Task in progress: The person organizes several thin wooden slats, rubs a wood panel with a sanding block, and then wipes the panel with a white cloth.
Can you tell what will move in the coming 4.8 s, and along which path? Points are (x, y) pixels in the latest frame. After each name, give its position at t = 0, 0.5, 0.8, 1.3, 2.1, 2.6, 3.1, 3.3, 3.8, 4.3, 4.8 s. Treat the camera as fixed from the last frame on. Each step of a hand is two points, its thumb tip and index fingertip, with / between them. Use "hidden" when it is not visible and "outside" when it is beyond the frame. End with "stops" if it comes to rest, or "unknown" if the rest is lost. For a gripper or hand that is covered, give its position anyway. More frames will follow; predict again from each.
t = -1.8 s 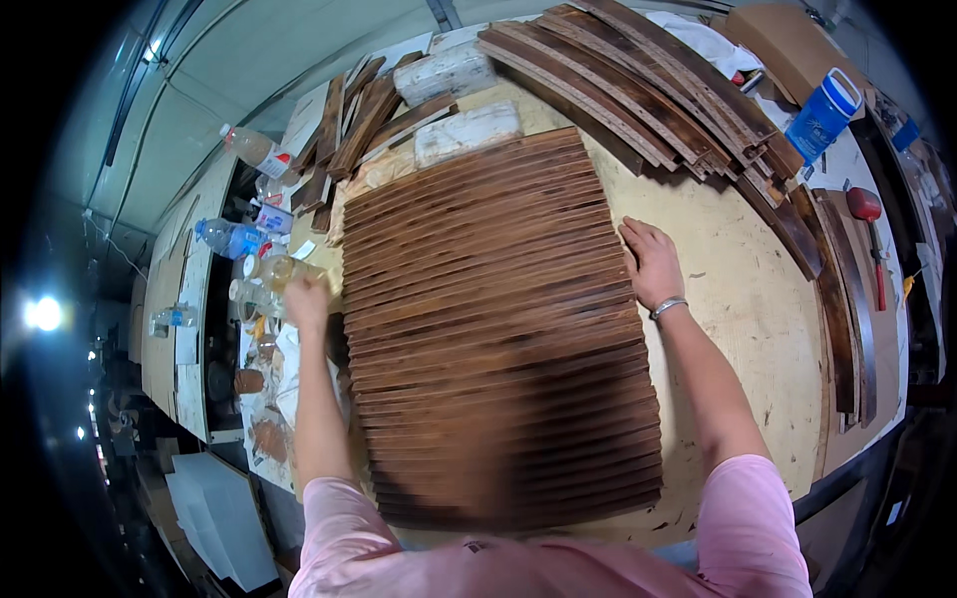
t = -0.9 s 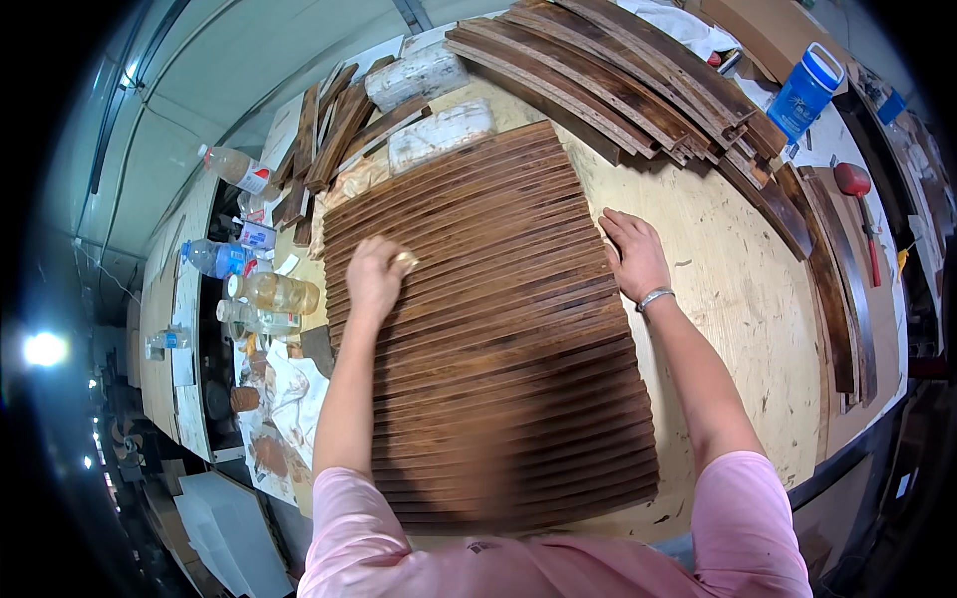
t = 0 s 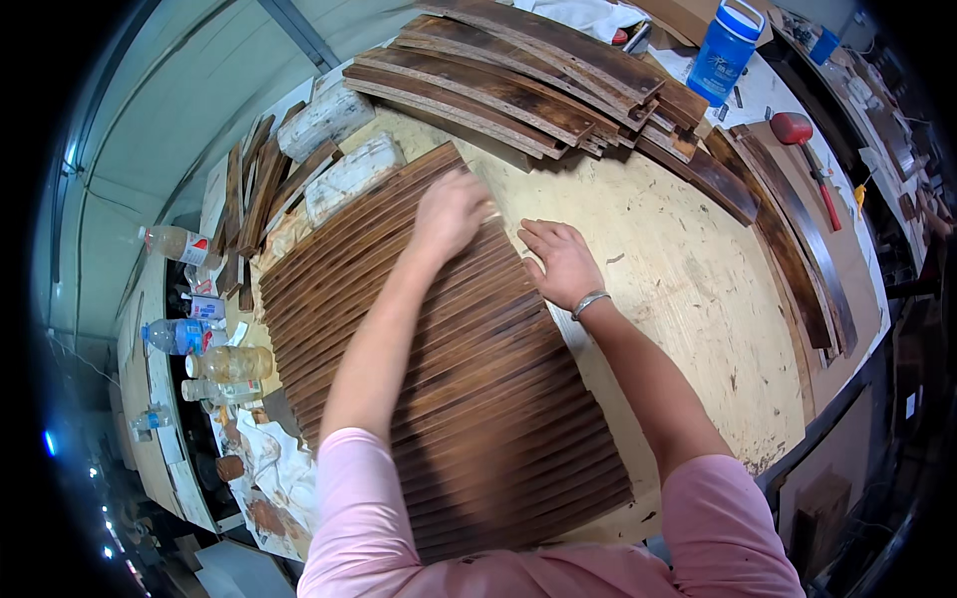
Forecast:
small yellowish sanding block: (487, 209) (459, 211) (380, 267) (283, 357) (270, 355) (275, 483) (284, 528) (276, 517) stops
white cloth: (280, 465) (280, 465) (280, 465) (280, 465) (280, 465) (280, 465) (280, 465) (280, 465) (277, 464) (462, 531) (456, 538)
left hand: (483, 200)/(477, 197) (458, 212)/(452, 205) (378, 264)/(372, 258) (282, 350)/(275, 350) (275, 348)/(268, 354) (275, 477)/(273, 479) (285, 520)/(282, 522) (277, 508)/(269, 509) (285, 480)/(268, 466) (444, 530)/(411, 499) (471, 545)/(468, 519)
right hand: (530, 261)/(524, 233) (531, 260)/(525, 232) (533, 259)/(525, 231) (541, 252)/(530, 227) (546, 248)/(532, 225) (558, 240)/(549, 213) (571, 531)/(555, 490) (560, 535)/(548, 502) (551, 525)/(545, 500) (593, 494)/(629, 439) (587, 496)/(620, 428)

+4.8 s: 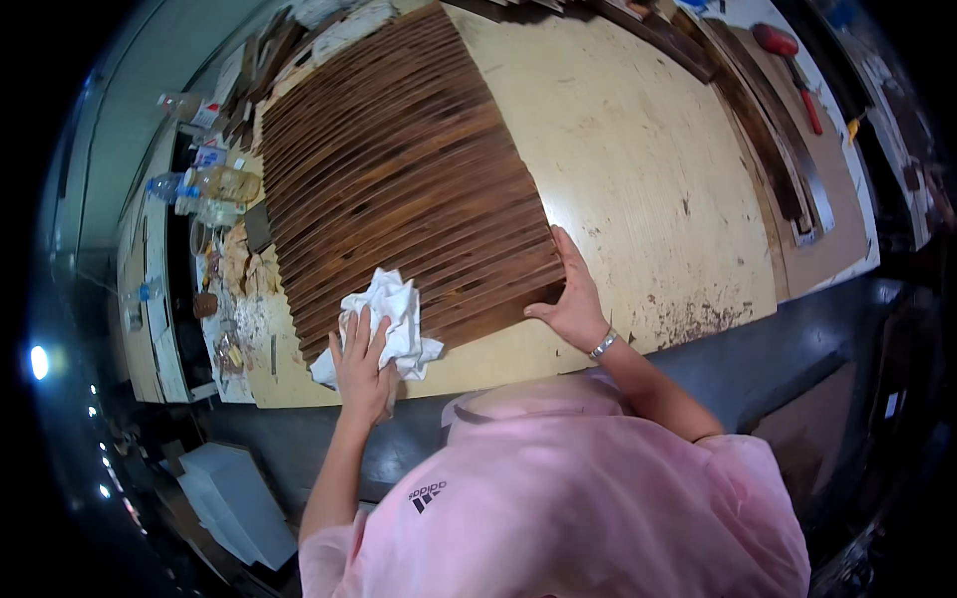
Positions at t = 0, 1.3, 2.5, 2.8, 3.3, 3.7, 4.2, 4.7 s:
white cloth: (384, 326) (435, 318) (366, 301) (484, 263) (510, 215) (480, 228) (440, 234) (451, 222)
left hand: (403, 353)/(401, 310) (413, 344)/(413, 313) (392, 322)/(380, 291) (469, 286)/(469, 258) (543, 231)/(569, 201) (544, 249)/(530, 236) (492, 240)/(489, 227) (519, 223)/(511, 220)
right hand: (527, 310)/(562, 227) (534, 298)/(529, 221) (522, 302)/(529, 221) (530, 297)/(540, 205) (528, 297)/(530, 231) (520, 301)/(522, 246) (522, 300)/(536, 216) (528, 298)/(536, 216)

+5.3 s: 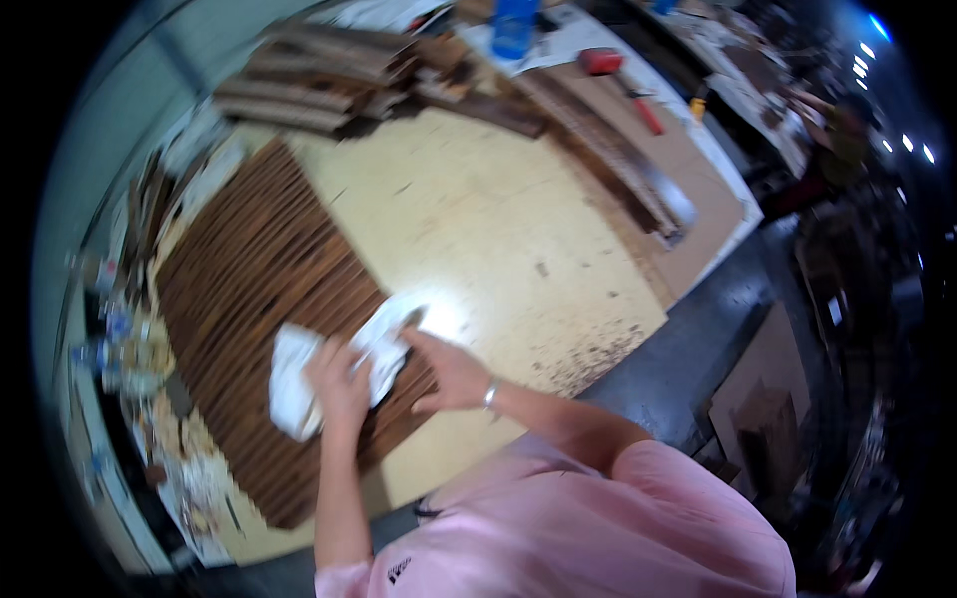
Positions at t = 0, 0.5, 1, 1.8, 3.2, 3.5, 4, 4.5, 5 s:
white cloth: (332, 368) (376, 311) (246, 433) (296, 465) (300, 370) (202, 465) (306, 358) (323, 338) (275, 352)
left hand: (368, 362)/(360, 363) (355, 330)/(347, 313) (254, 459)/(231, 438) (305, 490)/(296, 474) (294, 398)/(291, 367) (217, 465)/(207, 448) (314, 466)/(259, 431) (338, 481)/(273, 440) (337, 479)/(273, 438)
right hand: (417, 410)/(406, 331) (397, 410)/(379, 339) (400, 414)/(380, 349) (428, 419)/(379, 345) (407, 422)/(360, 343) (408, 425)/(358, 345) (343, 390)/(347, 332) (322, 358)/(320, 352) (279, 357)/(276, 355)

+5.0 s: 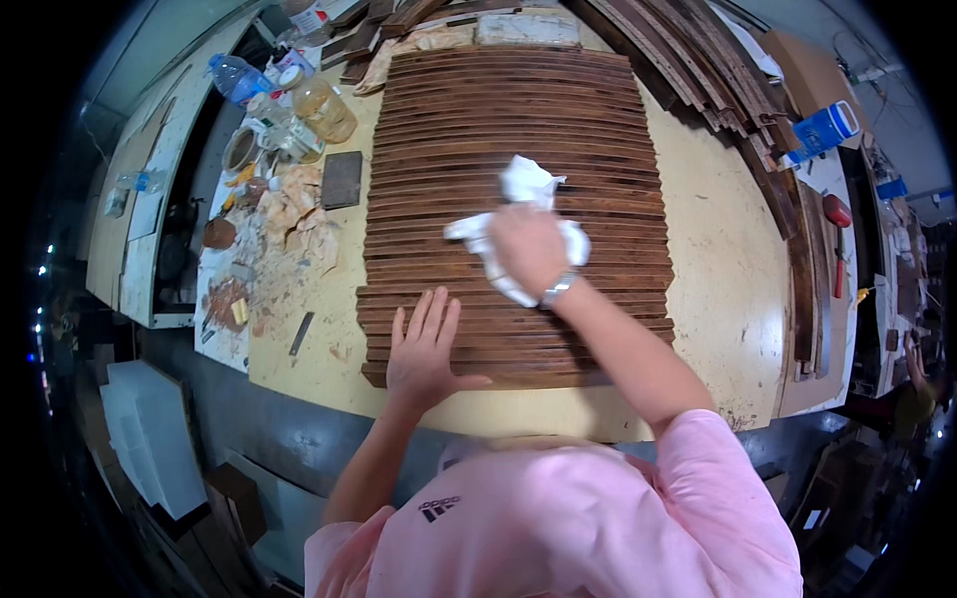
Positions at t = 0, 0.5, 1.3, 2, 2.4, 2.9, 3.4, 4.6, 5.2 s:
white cloth: (520, 227) (530, 226) (593, 187) (710, 221) (561, 224) (584, 179) (577, 168) (536, 190) (349, 235)
left hand: (485, 378)/(454, 299) (486, 378)/(457, 300) (450, 222)/(421, 174) (455, 220)/(426, 170) (541, 241)/(557, 203) (585, 201)/(596, 183) (608, 190)/(593, 173) (580, 214)/(566, 201) (343, 213)/(333, 215)
right hand: (518, 234)/(519, 231) (524, 233)/(526, 234) (578, 187)/(583, 188) (690, 193)/(696, 192) (599, 175)/(618, 149) (633, 204)/(658, 178) (625, 204)/(649, 180) (635, 202)/(658, 178) (667, 210)/(670, 192)

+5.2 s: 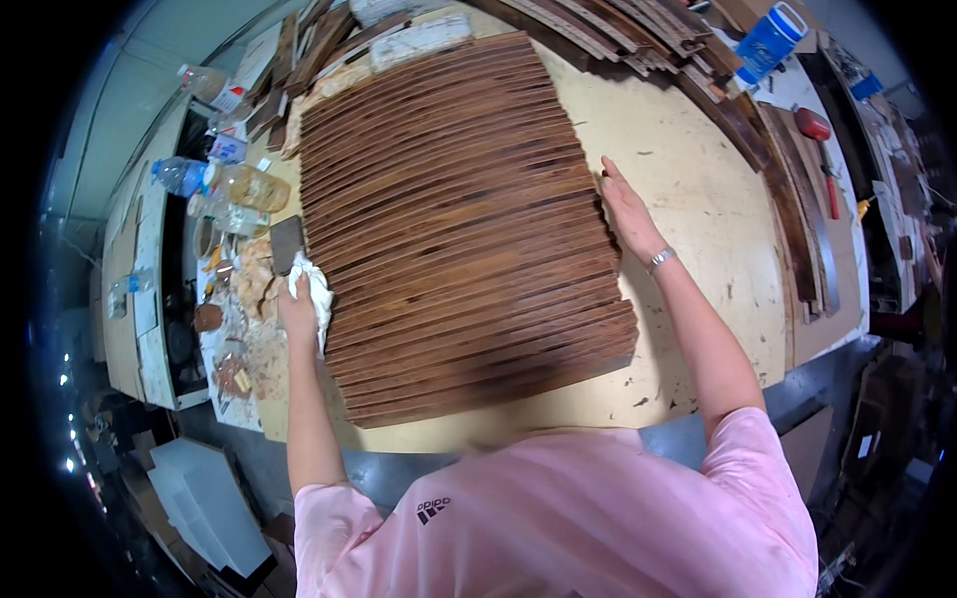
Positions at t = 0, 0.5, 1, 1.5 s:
white cloth: (311, 292) (318, 287) (526, 274) (580, 257)
left hand: (298, 275)/(293, 278) (317, 266)/(304, 271) (469, 330)/(454, 305) (258, 386)/(254, 383)
right hand: (599, 181)/(605, 159) (579, 229)/(608, 194) (541, 286)/(545, 228) (597, 274)/(589, 244)

